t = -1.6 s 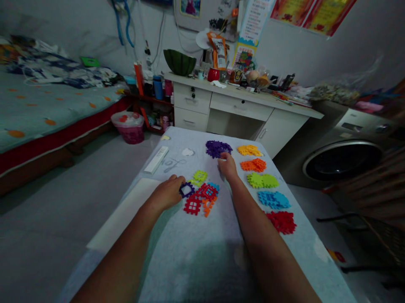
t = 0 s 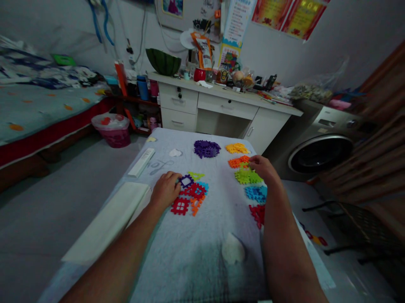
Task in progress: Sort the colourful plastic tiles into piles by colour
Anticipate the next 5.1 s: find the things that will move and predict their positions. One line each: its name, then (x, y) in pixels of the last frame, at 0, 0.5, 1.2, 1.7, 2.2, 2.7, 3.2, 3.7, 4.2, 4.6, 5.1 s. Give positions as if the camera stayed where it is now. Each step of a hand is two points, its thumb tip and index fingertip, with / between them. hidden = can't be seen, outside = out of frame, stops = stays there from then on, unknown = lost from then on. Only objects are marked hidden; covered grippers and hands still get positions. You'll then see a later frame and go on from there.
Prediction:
lime green square tile: (246, 166) (255, 174) hidden hidden hidden hidden hidden hidden hidden hidden hidden
purple square tile: (185, 181) (186, 181) (186, 181) (187, 180) (209, 161) (209, 152) (205, 152) hidden hidden hidden hidden
lime green triangle tile: (196, 176) (196, 176) (196, 176) (196, 176) (196, 176) (196, 176) (196, 176) (196, 176) (212, 167) (251, 171) (252, 175)
left hand: (179, 183)/(183, 178) (179, 183)/(182, 178) (173, 182)/(180, 173) (174, 182)/(178, 171) (176, 182)/(180, 173) stops
right hand: (248, 165)/(248, 162) (260, 170)/(257, 168) (198, 177)/(193, 174) (190, 177)/(186, 174) (211, 156)/(214, 155) (213, 151)/(212, 148) (211, 154)/(208, 149) (204, 176)/(198, 174) (220, 170)/(216, 168) (257, 173)/(254, 168) (256, 177)/(256, 171)

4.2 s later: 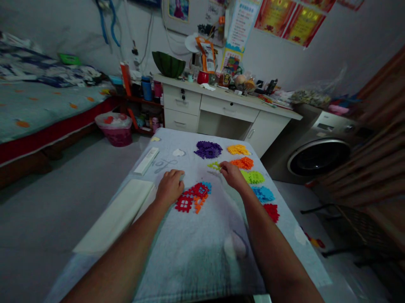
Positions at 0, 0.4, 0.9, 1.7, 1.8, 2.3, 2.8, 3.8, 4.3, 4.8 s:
lime green triangle tile: (215, 167) (252, 171) (253, 176) hidden hidden hidden hidden hidden hidden hidden
red square window tile: (201, 190) (201, 190) (201, 190) (201, 190) (201, 191) (208, 185) (215, 183) (265, 203) (267, 212) hidden
red triangle tile: (190, 193) (190, 193) (190, 193) (190, 193) (190, 193) (194, 189) (195, 189) (196, 184) stops
red square window tile: (184, 204) (184, 204) (184, 204) (184, 204) (184, 204) (192, 197) (189, 197) (191, 193) stops
left hand: (181, 182)/(185, 174) (181, 182)/(185, 175) (181, 181)/(185, 175) (185, 180)/(186, 177) (189, 181)/(187, 178) (197, 213)/(199, 184) (192, 211)/(196, 189) (198, 193)/(196, 183) (197, 192)/(195, 184) (191, 190)/(195, 183)
right hand: (222, 170)/(218, 168) (258, 174)/(255, 169) (257, 178)/(257, 172) (206, 196)/(206, 183) (202, 199)/(202, 184) (209, 191)/(208, 183) (220, 182)/(216, 188) (271, 200)/(264, 200) (273, 202)/(267, 199) (213, 193)/(209, 185)

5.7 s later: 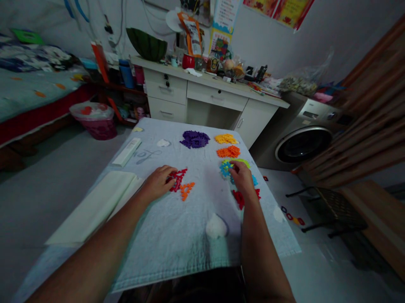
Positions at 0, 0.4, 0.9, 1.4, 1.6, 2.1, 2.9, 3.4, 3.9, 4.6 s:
light blue square tile: (226, 170) (237, 178) (236, 178) hidden hidden hidden hidden hidden hidden hidden
orange triangle tile: (187, 190) (187, 190) (187, 190) (186, 191) (186, 190) (190, 182) (224, 150) hidden hidden hidden
red triangle tile: (182, 174) (182, 174) (182, 174) (182, 174) (182, 174) (182, 174) (182, 174) (182, 174) (180, 173) (206, 161)
left hand: (175, 180)/(179, 173) (175, 180)/(179, 174) (175, 179)/(179, 173) (172, 178)/(179, 174) (171, 177)/(178, 172) (171, 177)/(177, 171) (170, 179)/(178, 171) (170, 174)/(176, 169) (168, 175)/(174, 169) (172, 178)/(176, 172)
right hand: (229, 170)/(228, 164) (242, 176)/(240, 172) (238, 171)/(238, 168) (194, 190)/(185, 180) (194, 189)/(186, 183) (198, 185)/(196, 185) (229, 152)/(226, 152) (218, 153)/(216, 154) (186, 174)/(180, 170) (210, 165)/(208, 161)

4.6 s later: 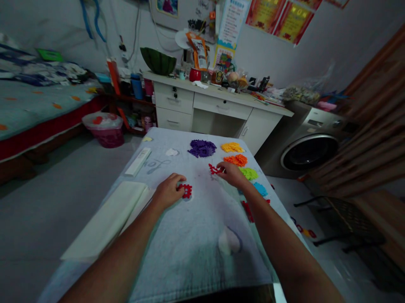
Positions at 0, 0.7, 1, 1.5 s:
red triangle tile: (215, 170) (262, 201) (264, 205) hidden
right hand: (219, 174)/(217, 170) (270, 202)/(261, 200) (272, 203)/(262, 198) (192, 202)/(191, 188)

